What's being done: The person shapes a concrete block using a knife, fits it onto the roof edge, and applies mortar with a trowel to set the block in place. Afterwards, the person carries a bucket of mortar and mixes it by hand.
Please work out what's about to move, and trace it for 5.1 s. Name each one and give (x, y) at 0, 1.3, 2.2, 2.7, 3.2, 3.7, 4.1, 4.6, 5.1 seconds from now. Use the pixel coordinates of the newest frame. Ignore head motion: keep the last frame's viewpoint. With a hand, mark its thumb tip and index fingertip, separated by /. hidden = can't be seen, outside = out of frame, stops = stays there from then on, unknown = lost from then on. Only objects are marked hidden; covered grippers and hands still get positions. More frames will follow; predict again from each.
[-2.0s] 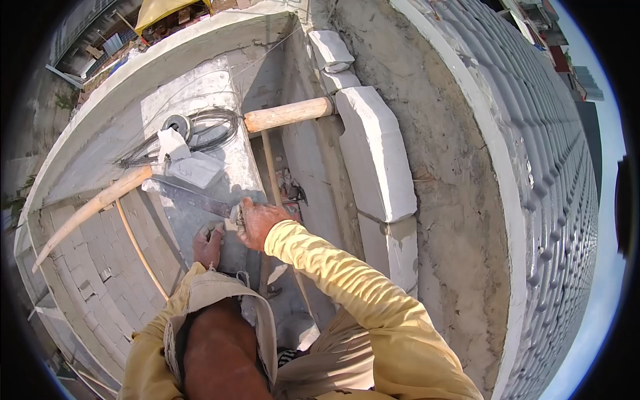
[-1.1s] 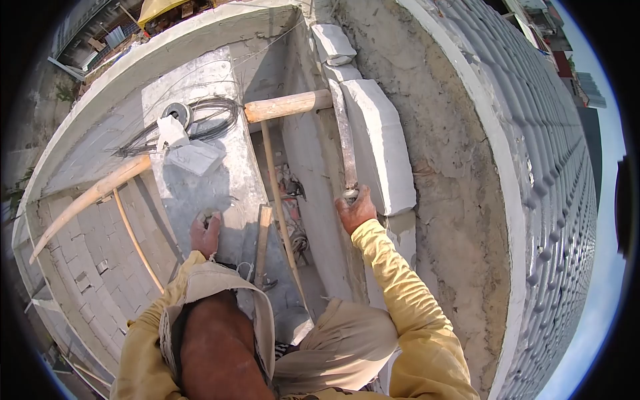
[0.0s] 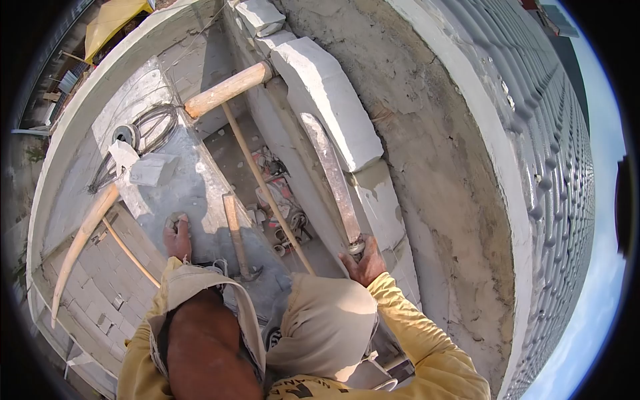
long machete knife: (338, 190) (200, 183) (160, 198) (144, 217) (97, 274) (79, 341) (175, 364) (195, 388) (169, 308)
large notched white concrete block: (328, 102) (318, 100) (316, 101) (324, 87) (340, 30) (249, 229) (292, 315) (245, 306) (176, 248)
left hand: (183, 217)/(184, 215) (232, 175)/(253, 174) (196, 197)/(210, 192) (173, 208)/(186, 203) (112, 251)/(128, 241) (75, 330)/(91, 302) (215, 383)/(214, 364) (208, 387)/(203, 369) (159, 303)/(162, 297)
right hand: (342, 255)/(362, 237) (318, 115)/(343, 88) (302, 117)/(328, 70) (311, 101)/(334, 54) (336, 24)/outside (215, 310)/(369, 121) (346, 371)/(363, 280) (250, 359)/(259, 265) (165, 263)/(176, 221)

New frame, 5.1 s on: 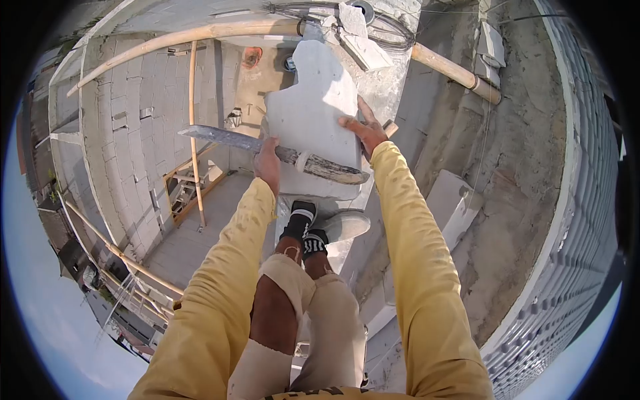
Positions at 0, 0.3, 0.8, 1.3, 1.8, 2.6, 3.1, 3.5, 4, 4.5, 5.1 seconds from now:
long machete knife: (272, 151) (282, 151) (306, 120) (375, 101) (367, 89) (369, 83) (348, 101) (343, 106) (356, 103) (364, 133) (361, 141)
large notched white concrete block: (315, 115) (317, 121) (324, 114) (323, 127) (320, 126) (313, 99) (310, 103) stops
left hand: (272, 140)/(271, 137) (282, 139)/(279, 144) (346, 155)/(324, 134) (298, 122)/(257, 124) (303, 132)/(300, 132) (288, 99)/(289, 102) (285, 97)/(290, 103) (285, 99)/(292, 103) (282, 104)/(294, 104) stops
right hand: (340, 122)/(357, 103) (344, 123)/(351, 107) (341, 202)/(356, 178) (370, 169)/(388, 162) (352, 154)/(370, 140) (366, 149)/(385, 139) (355, 157)/(370, 150) (349, 157)/(364, 149) (357, 170)/(369, 160) (366, 183)/(378, 175) (369, 189)/(379, 180)

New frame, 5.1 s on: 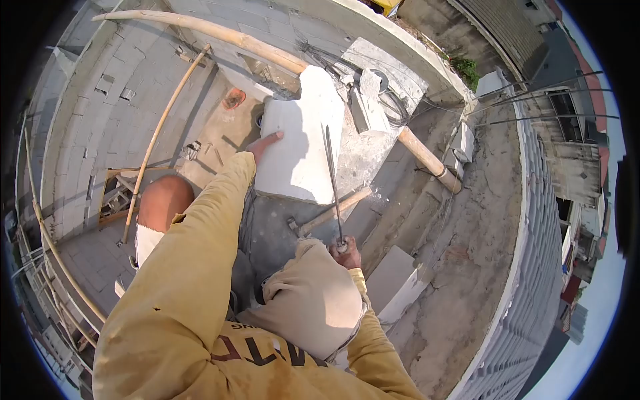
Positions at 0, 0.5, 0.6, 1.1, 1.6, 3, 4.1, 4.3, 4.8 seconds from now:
long machete knife: (335, 195) (336, 195) (338, 193) (337, 186) (336, 185) (332, 175) (330, 115) (396, 35) (372, 54)
large notched white concrete block: (300, 140) (300, 143) (300, 143) (300, 142) (300, 142) (298, 149) (293, 157) stops
left hand: (279, 132)/(285, 139) (281, 132)/(284, 141) (280, 133)/(284, 141) (279, 133)/(282, 138) (281, 130)/(282, 136) (276, 146)/(276, 149) (298, 130)/(285, 115) stops
right hand: (330, 243)/(341, 238) (331, 242)/(339, 237) (333, 247)/(341, 242) (328, 240)/(337, 233) (328, 234)/(340, 229) (324, 233)/(336, 224) (323, 170)/(340, 162) (339, 116)/(369, 104) (336, 132)/(361, 125)

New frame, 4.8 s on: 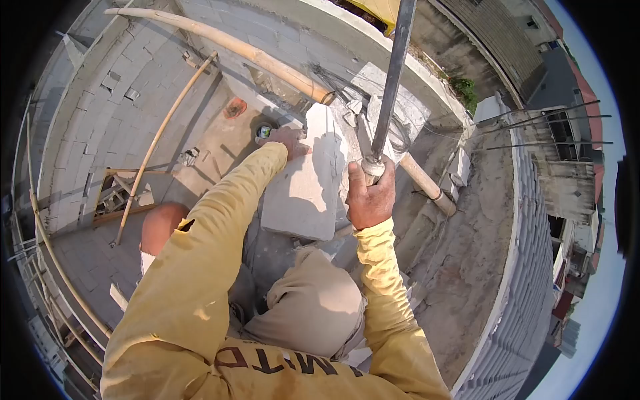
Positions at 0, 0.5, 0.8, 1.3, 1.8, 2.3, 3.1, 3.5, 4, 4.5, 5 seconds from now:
long machete knife: (390, 95) (358, 131) (346, 141) (433, 111) (427, 113) (419, 108) (337, 161) (479, 116) (421, 100) (364, 111) (346, 151)
right hand: (352, 166)/(374, 159) (341, 191)/(360, 182) (336, 196)/(352, 189) (356, 177)/(378, 170) (359, 182)/(369, 181) (363, 185)/(369, 192) (331, 214)/(340, 214) (376, 167)/(380, 175) (371, 168)/(378, 171) (347, 186)/(358, 189) (335, 202)/(342, 209)

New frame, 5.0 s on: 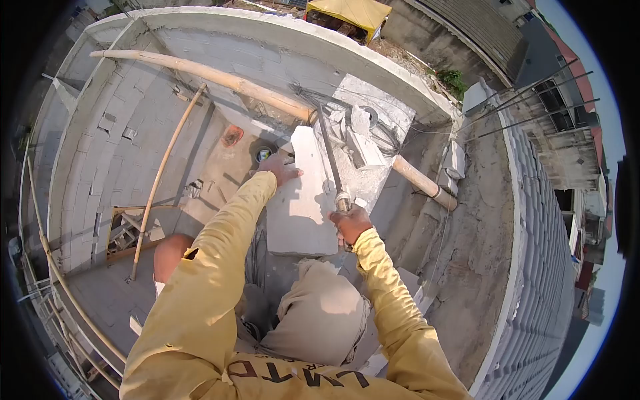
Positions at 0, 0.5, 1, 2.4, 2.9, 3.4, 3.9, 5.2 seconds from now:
long machete knife: (332, 165) (327, 179) (337, 174) (340, 172) (333, 176) (338, 179) (343, 169) (482, 203)
right hand: (328, 214)/(336, 221) (327, 232)/(336, 232) (335, 235)/(345, 234) (335, 229)/(346, 240) (334, 238)/(341, 246) (340, 239)/(346, 245) (344, 234)/(352, 241) (366, 231)/(374, 228)

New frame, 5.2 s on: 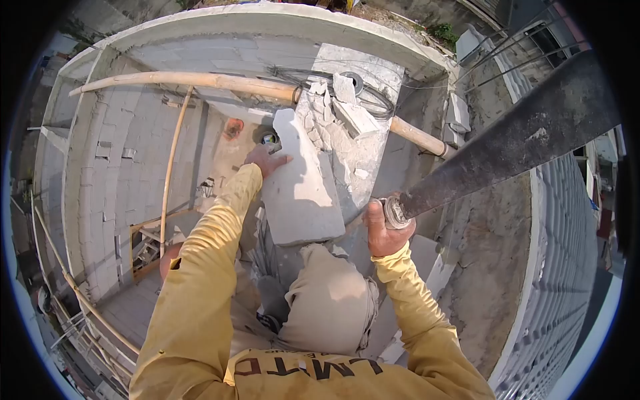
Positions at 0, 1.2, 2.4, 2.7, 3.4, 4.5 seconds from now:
long machete knife: (490, 160) (336, 193) (340, 189) (359, 180) (342, 198) (342, 191)
right hand: (361, 210)/(372, 203) (347, 238)/(360, 238) (349, 254)/(358, 256) (358, 245)/(364, 248) (352, 267)/(361, 268) (355, 241)/(368, 236)

